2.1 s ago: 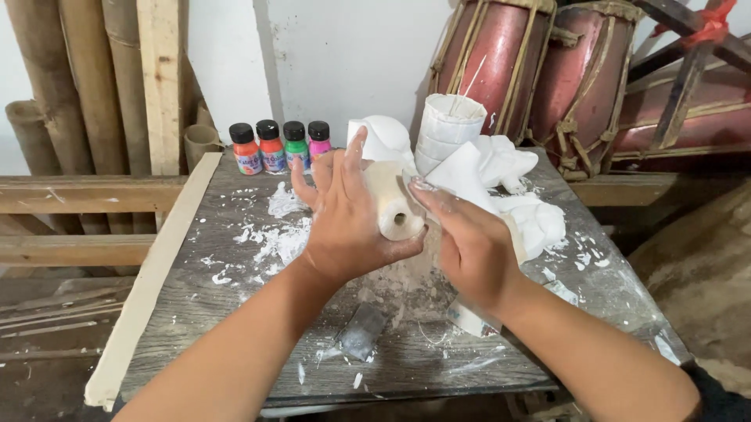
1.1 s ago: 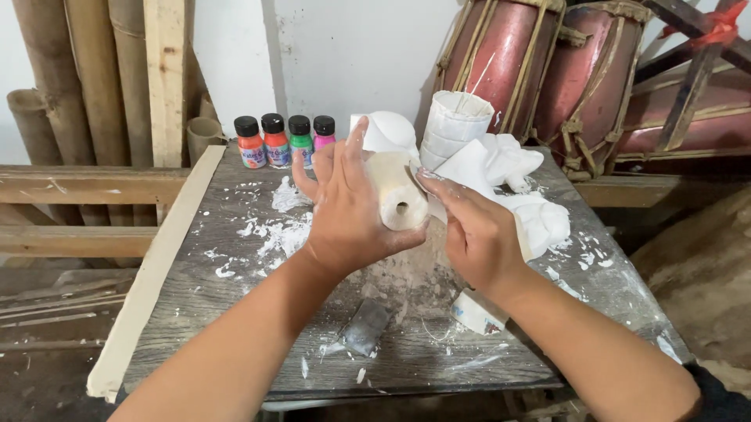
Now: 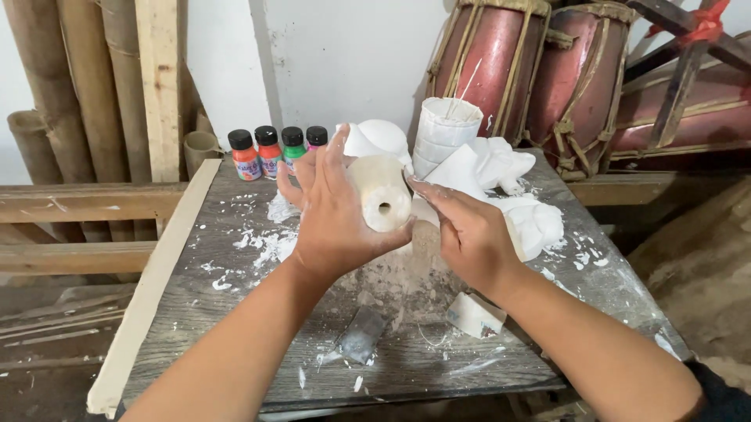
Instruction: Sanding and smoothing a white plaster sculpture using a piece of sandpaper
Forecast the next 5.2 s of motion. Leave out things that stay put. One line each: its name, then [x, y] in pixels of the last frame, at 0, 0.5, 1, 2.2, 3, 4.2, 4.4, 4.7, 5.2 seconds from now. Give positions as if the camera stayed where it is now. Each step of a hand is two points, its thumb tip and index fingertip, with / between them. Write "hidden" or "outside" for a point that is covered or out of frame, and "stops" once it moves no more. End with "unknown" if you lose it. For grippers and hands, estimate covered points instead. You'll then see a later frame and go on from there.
sandpaper sheet with blue-printed backing: [414, 191] [415, 192] [415, 191] [421, 195] [420, 196] [430, 191] [421, 205] [423, 193] [420, 194]
left hand: [411, 227]/[342, 134] [414, 229]/[342, 133] [416, 240]/[349, 133] [418, 243]/[356, 137] [418, 242]/[359, 139] [414, 245]/[356, 139] [421, 235]/[352, 137] [413, 242]/[355, 136] [419, 248]/[360, 138]
right hand: [444, 211]/[416, 182] [447, 209]/[417, 184] [453, 215]/[417, 178] [451, 212]/[422, 180] [453, 210]/[419, 181] [443, 217]/[411, 201] [432, 238]/[397, 225] [450, 226]/[415, 199] [449, 209]/[422, 184]

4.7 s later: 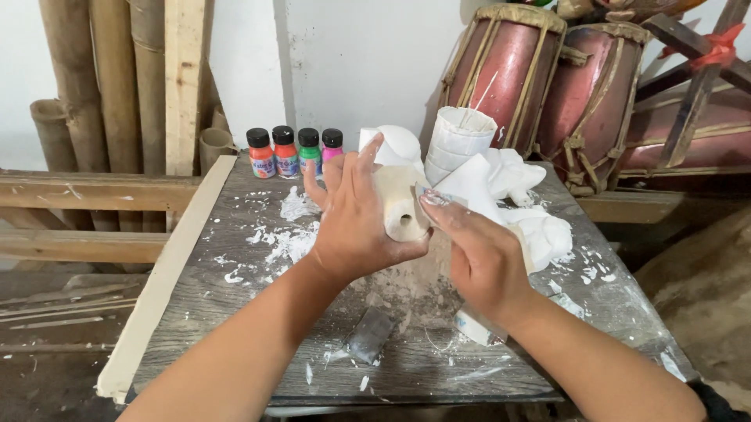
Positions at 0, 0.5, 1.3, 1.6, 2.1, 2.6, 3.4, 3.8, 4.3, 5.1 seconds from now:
cream-white plaster sculpture with a hole: [398, 198] [405, 202] [409, 208] [415, 213] [402, 190] [404, 191] [411, 196] [406, 194] [407, 194] [413, 195]
sandpaper sheet with blue-printed backing: [439, 199] [435, 200] [440, 204] [446, 206] [439, 197] [440, 197] [475, 196] [470, 199] [462, 199] [437, 220]
left hand: [425, 247]/[375, 140] [430, 254]/[380, 142] [430, 256]/[391, 148] [435, 261]/[404, 153] [444, 240]/[374, 140] [426, 237]/[385, 160] [431, 249]/[396, 162] [437, 241]/[398, 167] [435, 248]/[400, 169] [406, 215]/[401, 170]
right hand: [463, 233]/[430, 204] [463, 216]/[438, 190] [469, 217]/[437, 182] [477, 217]/[441, 185] [463, 216]/[442, 188] [464, 214]/[444, 187] [483, 227]/[462, 208] [440, 242]/[424, 227] [445, 238]/[425, 226] [414, 271]/[393, 263]

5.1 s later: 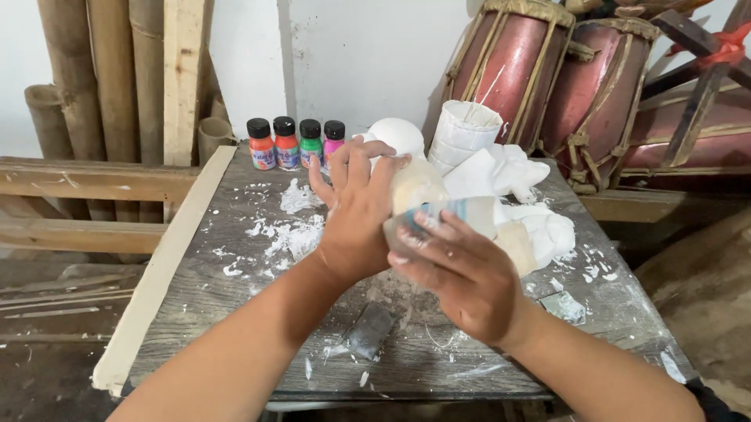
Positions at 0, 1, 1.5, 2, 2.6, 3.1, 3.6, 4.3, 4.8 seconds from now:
sandpaper sheet with blue-printed backing: [441, 216] [444, 215] [456, 206] [444, 216] [438, 222] [453, 210] [451, 213] [462, 197] [450, 212]
left hand: [409, 210]/[404, 163] [421, 219]/[413, 171] [444, 238]/[412, 165] [424, 218]/[410, 170] [418, 216]/[413, 164] [449, 246]/[414, 167] [444, 250]/[412, 167] [433, 248]/[410, 164] [425, 226]/[409, 165]
right hand: [417, 267]/[396, 259] [435, 261]/[407, 254] [453, 252]/[426, 238] [431, 264]/[416, 257] [421, 273]/[400, 266] [457, 250]/[431, 244] [456, 254]/[428, 245] [478, 228]/[445, 223] [445, 259]/[415, 249]

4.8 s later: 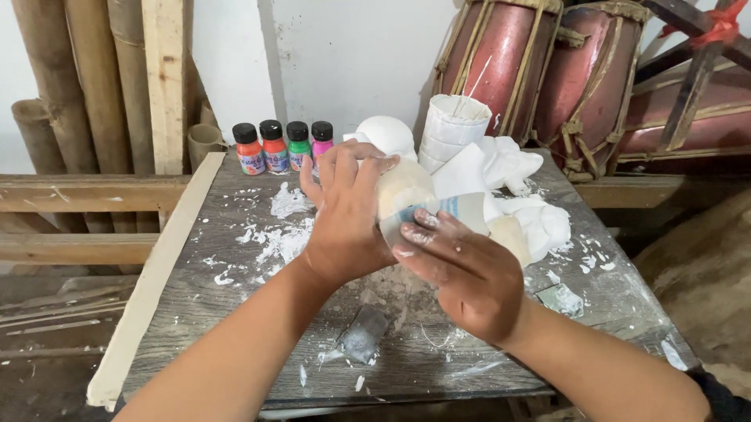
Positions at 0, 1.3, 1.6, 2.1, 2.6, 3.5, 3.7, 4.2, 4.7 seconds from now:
sandpaper sheet with blue-printed backing: [435, 212] [440, 204] [442, 204] [430, 217] [444, 201] [442, 202] [445, 192] [442, 187] [461, 187]
left hand: [414, 226]/[394, 165] [432, 241]/[398, 167] [435, 250]/[398, 166] [417, 228]/[404, 177] [425, 256]/[404, 174] [420, 243]/[388, 154] [425, 230]/[381, 150] [429, 216]/[401, 144] [427, 223]/[378, 141]
right hand: [432, 259]/[401, 251] [432, 250]/[414, 240] [429, 242]/[417, 235] [418, 268]/[390, 259] [436, 243]/[424, 228] [473, 211]/[441, 178] [470, 211]/[431, 190] [472, 213]/[431, 188] [483, 186]/[465, 183]

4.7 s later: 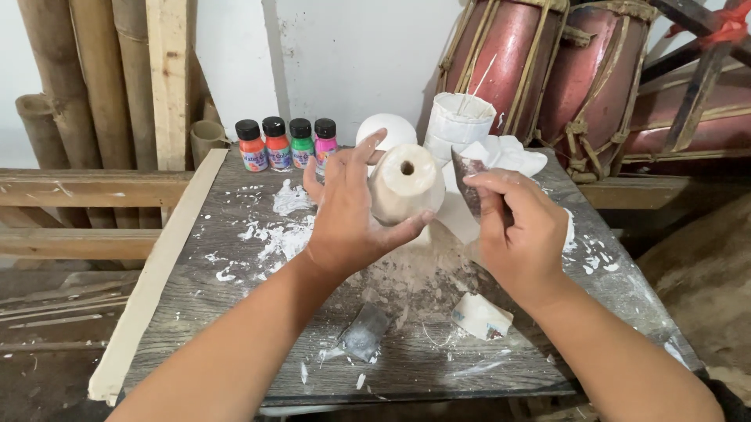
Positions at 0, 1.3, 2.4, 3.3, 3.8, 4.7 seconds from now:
cream-white plaster sculpture with a hole: [405, 185] [426, 199] [432, 203] stops
sandpaper sheet with blue-printed backing: [465, 185] [449, 167] [460, 168] [445, 166] stops
left hand: [430, 221]/[382, 138] [443, 225]/[433, 166] [451, 228]/[440, 179] stops
right hand: [487, 185]/[469, 182] [471, 191]/[454, 160] [480, 184]/[462, 166] [475, 199]/[449, 173] stops

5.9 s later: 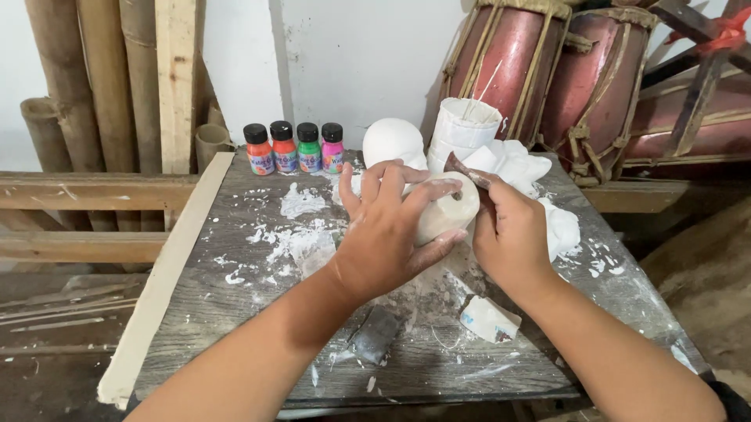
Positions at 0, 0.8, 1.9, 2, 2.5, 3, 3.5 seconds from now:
right hand: [487, 205]/[462, 171] [488, 201]/[464, 170] [482, 207]/[454, 179] [481, 205]/[455, 177] [482, 206]/[455, 177] [490, 190]/[476, 174] [485, 192]/[469, 177]

